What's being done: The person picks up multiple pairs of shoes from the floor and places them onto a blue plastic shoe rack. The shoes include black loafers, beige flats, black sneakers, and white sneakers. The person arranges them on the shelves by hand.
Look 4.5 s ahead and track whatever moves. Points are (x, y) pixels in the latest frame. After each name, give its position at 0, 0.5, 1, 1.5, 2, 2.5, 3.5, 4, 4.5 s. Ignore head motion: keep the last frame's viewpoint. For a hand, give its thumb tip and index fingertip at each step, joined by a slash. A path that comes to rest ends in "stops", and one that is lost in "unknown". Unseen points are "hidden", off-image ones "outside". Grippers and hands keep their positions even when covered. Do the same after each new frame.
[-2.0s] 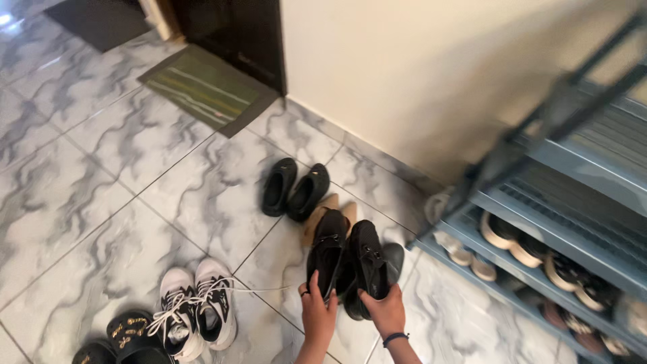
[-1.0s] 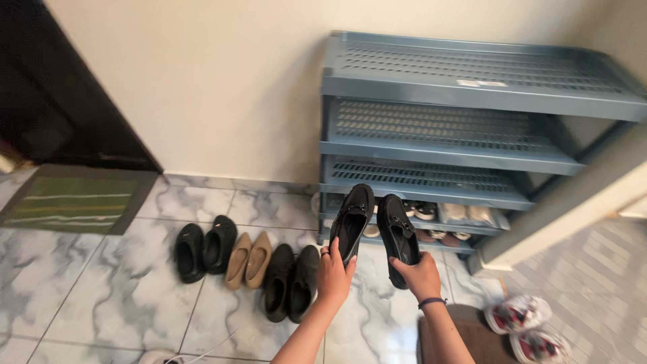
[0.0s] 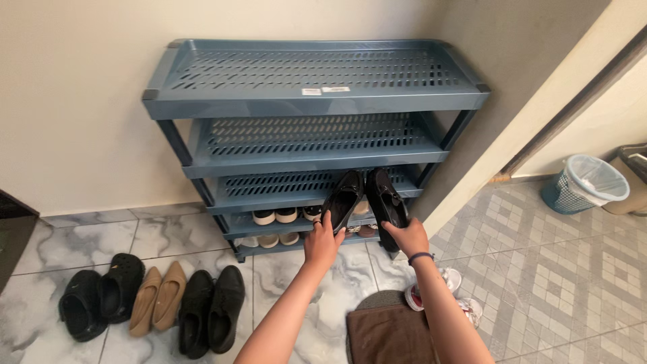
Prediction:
black loafer with buckle: (343, 200) (362, 190) (372, 184) (378, 181) (382, 178) (385, 177) (381, 173) stops
black loafer with buckle: (387, 205) (399, 191) (394, 185) (400, 178) (405, 175) (404, 174) (398, 171) stops
left hand: (343, 230)/(325, 211) (364, 216)/(348, 197) (374, 204)/(366, 182) (376, 197)/(371, 181) (378, 186)/(376, 174) (379, 179)/(376, 172) (335, 207)/(333, 193) (268, 244)/(263, 235) (211, 289)/(204, 281)
right hand: (384, 223)/(405, 226) (390, 207)/(414, 207) (404, 190)/(415, 191) (388, 205)/(396, 183) (395, 196)/(402, 186) (391, 198)/(395, 190) (347, 218)/(348, 209) (288, 246)/(286, 233) (238, 279)/(231, 265)

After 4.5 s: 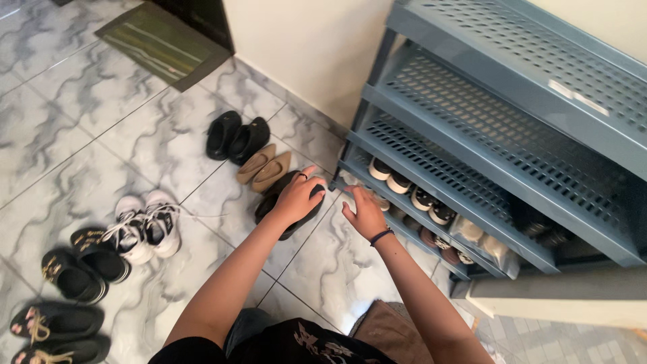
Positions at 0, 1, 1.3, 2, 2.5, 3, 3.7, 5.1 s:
left hand: (322, 195)/(322, 184) (226, 187)/(224, 176) (200, 187)/(198, 173) (184, 192)/(180, 182) (212, 190)/(208, 180) (228, 189)/(222, 176) (220, 173)/(211, 158) (233, 163)/(226, 151)
right hand: (344, 205)/(347, 191) (257, 181)/(256, 168) (234, 183)/(229, 165) (214, 176)/(211, 163) (252, 178)/(248, 166) (271, 174)/(268, 160) (266, 171)/(268, 156) (256, 173)/(258, 168)

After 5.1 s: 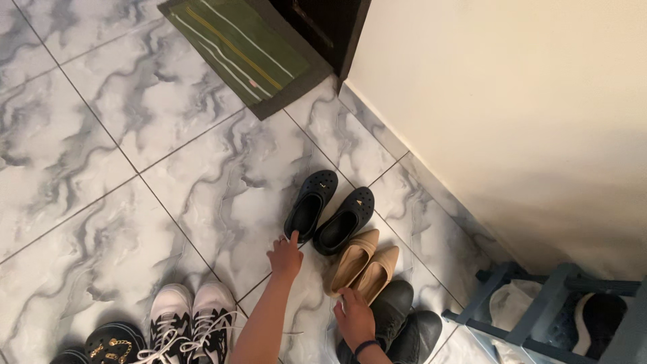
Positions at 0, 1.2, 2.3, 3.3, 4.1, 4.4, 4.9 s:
black perforated clog: (310, 205) (278, 258) (279, 258) (278, 258) (297, 262) (338, 254) (380, 258)
black perforated clog: (344, 219) (350, 226) (347, 222) (378, 253) (411, 278) (430, 278) (459, 292)
left hand: (299, 253)/(293, 232) (288, 298)/(274, 295) (289, 299)/(276, 275) (290, 304)/(274, 273) (307, 298)/(290, 269) (344, 306)/(326, 268) (390, 324)/(373, 282)
right hand: (338, 305)/(341, 293) (324, 264)/(332, 250) (315, 250)/(348, 232) (374, 271)/(382, 264) (403, 313)/(426, 299) (415, 324)/(447, 312) (445, 352)/(483, 345)

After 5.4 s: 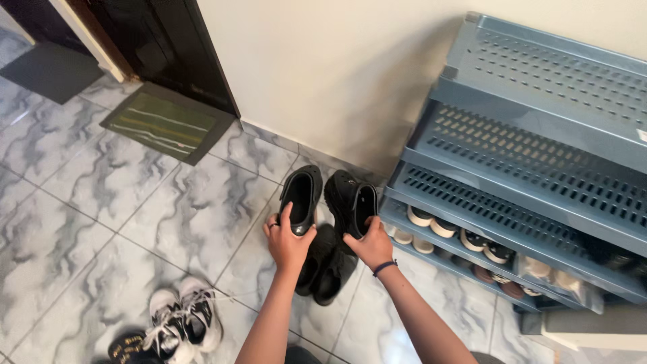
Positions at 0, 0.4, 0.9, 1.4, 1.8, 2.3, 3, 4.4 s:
black perforated clog: (300, 199) (315, 218) (308, 209) (320, 208) (351, 223) (447, 263) (526, 263) (519, 235)
black perforated clog: (352, 205) (364, 224) (367, 227) (374, 234) (402, 255) (496, 293) (579, 288) (562, 256)
left hand: (313, 227)/(291, 203) (327, 243)/(302, 218) (322, 235)/(298, 210) (326, 235)/(309, 205) (353, 249)/(338, 215) (436, 290)/(421, 255) (516, 292)/(505, 260) (529, 258)/(513, 223)
right hand: (346, 236)/(369, 222) (365, 248)/(386, 233) (365, 249)/(388, 240) (372, 254)/(395, 251) (403, 277)/(423, 276) (486, 324)/(517, 326) (543, 315)/(577, 313) (528, 262)/(581, 249)

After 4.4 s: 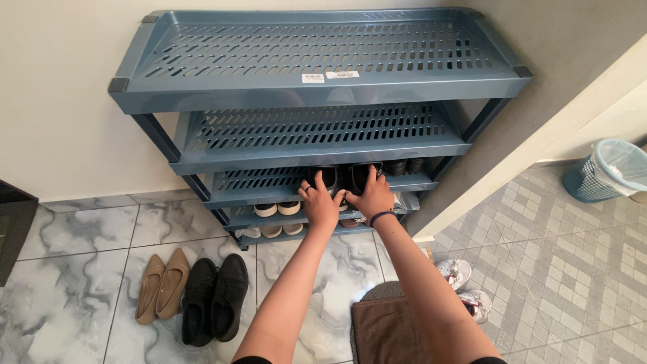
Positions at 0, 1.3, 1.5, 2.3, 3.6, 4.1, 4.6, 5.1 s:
left hand: (343, 192)/(318, 171) (331, 180)/(318, 164) (332, 179)/(318, 159) (333, 178)/(318, 159) (325, 205)/(307, 174) (302, 231)/(296, 217) (258, 244)/(250, 236) (184, 306)/(172, 301)
right hand: (346, 195)/(373, 165) (346, 191)/(363, 168) (346, 190)/(363, 164) (347, 187)/(365, 158) (347, 196)/(369, 166) (330, 233)/(334, 214) (273, 254)/(272, 233) (206, 299)/(194, 275)

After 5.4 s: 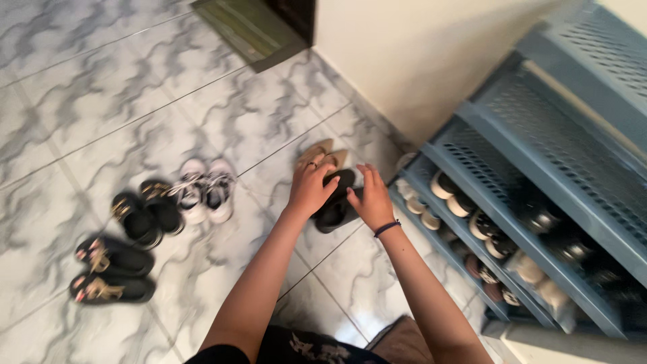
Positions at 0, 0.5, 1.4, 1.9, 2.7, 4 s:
black shoe with beige bow and pink charms: (111, 289) (111, 289) (111, 289) (111, 289) (111, 289) (74, 293)
black shoe with beige bow and pink charms: (114, 257) (114, 257) (114, 257) (114, 257) (114, 257) (100, 257)
left hand: (337, 177)/(331, 168) (274, 175)/(268, 166) (164, 203)/(152, 195) (112, 239)/(100, 234) (134, 286)/(115, 293) (140, 282)/(125, 299)
right hand: (349, 190)/(359, 166) (289, 188)/(292, 161) (190, 201)/(179, 178) (140, 223)/(126, 206) (131, 252)/(120, 243) (134, 276)/(137, 261)

